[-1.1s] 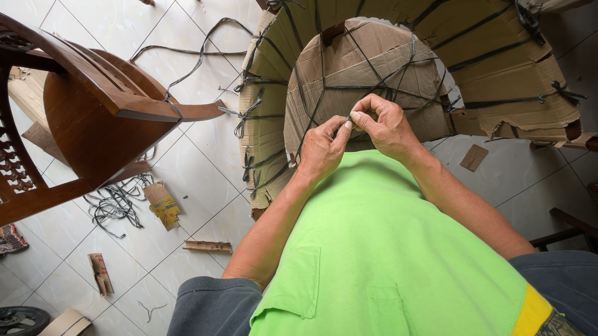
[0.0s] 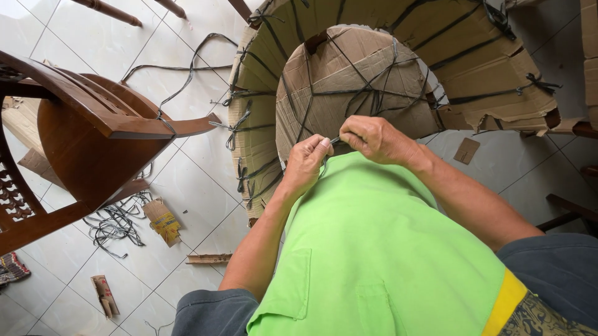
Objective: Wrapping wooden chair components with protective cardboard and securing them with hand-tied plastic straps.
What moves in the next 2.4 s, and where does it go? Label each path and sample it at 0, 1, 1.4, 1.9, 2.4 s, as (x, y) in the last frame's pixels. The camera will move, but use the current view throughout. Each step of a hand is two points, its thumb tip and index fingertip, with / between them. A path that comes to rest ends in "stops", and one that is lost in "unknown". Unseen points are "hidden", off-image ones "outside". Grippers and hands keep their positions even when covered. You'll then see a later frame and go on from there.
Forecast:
dark grey plastic strap: (335, 141) (383, 123) (374, 124) (356, 131) (359, 90)
left hand: (329, 139)/(335, 150) (335, 146)/(338, 157) (317, 140)/(316, 156) (285, 124)/(290, 138) (282, 108)/(278, 106)
right hand: (340, 135)/(342, 138) (438, 89)/(431, 107) (446, 97)/(443, 114) (439, 118)/(434, 130) (462, 111)/(450, 118)

